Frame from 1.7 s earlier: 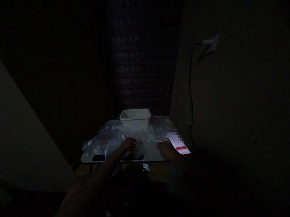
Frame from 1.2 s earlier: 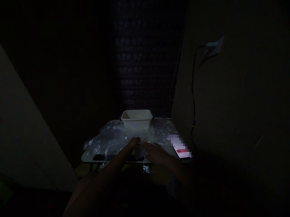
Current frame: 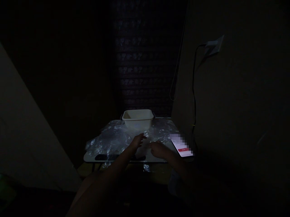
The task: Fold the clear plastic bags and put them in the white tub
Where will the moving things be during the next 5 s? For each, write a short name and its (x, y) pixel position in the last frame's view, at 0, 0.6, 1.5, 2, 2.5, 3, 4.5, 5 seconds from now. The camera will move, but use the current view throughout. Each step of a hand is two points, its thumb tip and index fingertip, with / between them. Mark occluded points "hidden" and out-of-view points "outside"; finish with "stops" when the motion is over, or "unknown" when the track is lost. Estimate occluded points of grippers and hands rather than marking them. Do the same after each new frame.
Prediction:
clear plastic bag: (146, 146) (149, 147) (150, 152) (152, 154) (152, 154) (153, 153) (155, 149) (156, 147)
left hand: (143, 134)/(147, 139) (144, 135)/(147, 139) (148, 151)/(147, 152) (153, 152)/(151, 145) (154, 153)/(152, 146) (144, 166)/(151, 151) (144, 157)/(149, 153) (146, 151)/(146, 154)
right hand: (152, 151)/(148, 149) (156, 146)/(151, 145) (157, 146)/(154, 145) (156, 147)/(153, 144) (157, 146)/(153, 143) (171, 150)/(163, 146) (168, 157)/(164, 156) (168, 153)/(167, 154)

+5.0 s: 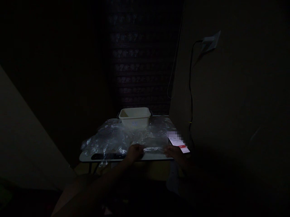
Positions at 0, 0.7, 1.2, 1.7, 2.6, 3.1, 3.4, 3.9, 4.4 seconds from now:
clear plastic bag: (153, 145) (154, 146) (155, 147) (154, 147) (154, 147) (153, 145) (154, 144) (150, 132) (148, 136)
left hand: (143, 149)/(143, 152) (143, 149)/(143, 147) (147, 148)/(148, 145) (156, 156)/(152, 146) (155, 152)/(149, 142) (157, 161)/(160, 153) (157, 152)/(159, 149) (143, 127)/(146, 127) (142, 134)/(144, 132)
right hand: (165, 150)/(164, 151) (168, 151)/(167, 142) (167, 150)/(162, 142) (157, 155)/(156, 146) (155, 150)/(158, 141) (162, 137)/(161, 133) (164, 133)/(160, 134) (165, 127)/(159, 130) (156, 136)/(155, 136)

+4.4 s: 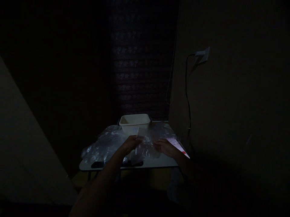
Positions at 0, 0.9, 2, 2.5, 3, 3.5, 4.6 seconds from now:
clear plastic bag: (148, 143) (148, 142) (151, 153) (151, 152) (151, 155) (153, 155) (156, 153)
left hand: (142, 141)/(144, 139) (141, 138)/(142, 139) (141, 149)/(143, 151) (149, 157)/(148, 150) (149, 160)/(149, 150) unknown
right hand: (156, 142)/(155, 142) (157, 142)/(156, 141) (164, 145)/(161, 143) (157, 150)/(153, 145) (147, 157)/(147, 150) (157, 157)/(157, 150) (166, 145)/(163, 145)

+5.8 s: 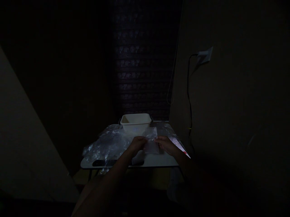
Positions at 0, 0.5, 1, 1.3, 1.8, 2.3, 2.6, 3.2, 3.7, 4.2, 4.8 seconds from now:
clear plastic bag: (151, 141) (151, 142) (153, 147) (155, 151) (156, 152) (155, 154) (156, 155) (157, 158) (156, 157) (157, 159) (157, 160)
left hand: (148, 141)/(148, 143) (146, 140)/(148, 138) (143, 142)/(147, 139) (150, 149)/(152, 145) (152, 157)/(154, 146) (157, 163)/(152, 150) (157, 157)/(157, 149) (160, 161)/(157, 151) (161, 161)/(155, 151) (159, 169)/(156, 152) (159, 167)/(156, 152)
right hand: (155, 140)/(155, 141) (156, 141)/(156, 139) (160, 144)/(158, 142) (161, 147)/(158, 147) (161, 156)/(157, 150) (157, 164)/(156, 149) (154, 168)/(153, 150) (157, 170)/(155, 151) (158, 170)/(156, 150) unknown

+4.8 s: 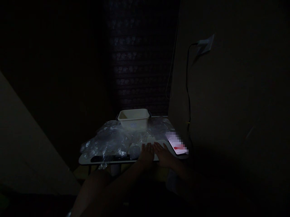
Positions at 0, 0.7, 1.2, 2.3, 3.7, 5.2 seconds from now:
clear plastic bag: (155, 154) (154, 155) (152, 147) (155, 152) stops
left hand: (157, 161)/(154, 147) (152, 162)/(153, 157) (146, 143)/(146, 135) (157, 162)/(155, 147) (158, 161)/(155, 148) (154, 161)/(153, 153)
right hand: (157, 163)/(153, 147) (157, 166)/(152, 151) (157, 148)/(158, 155) unknown

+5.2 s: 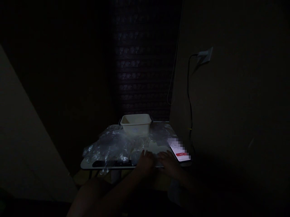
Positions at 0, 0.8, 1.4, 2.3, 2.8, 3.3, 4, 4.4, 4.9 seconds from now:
clear plastic bag: (156, 160) (158, 159) (159, 156) (158, 159) (158, 160) (158, 158) (148, 142) (140, 118) (135, 119)
left hand: (156, 168)/(156, 160) (153, 160)/(152, 161) (156, 167)/(156, 149) (157, 163)/(157, 154) (158, 164)/(158, 155) (154, 158)/(154, 160) (143, 139)/(143, 140) (128, 124)/(129, 121) (126, 131)/(127, 132)
right hand: (160, 170)/(155, 160) (161, 161)/(159, 161) (164, 162)/(159, 149) (159, 164)/(156, 153) (161, 169)/(158, 154) (163, 161)/(159, 158) (151, 140)/(152, 141) (144, 117)/(144, 118) (140, 116)/(139, 117)

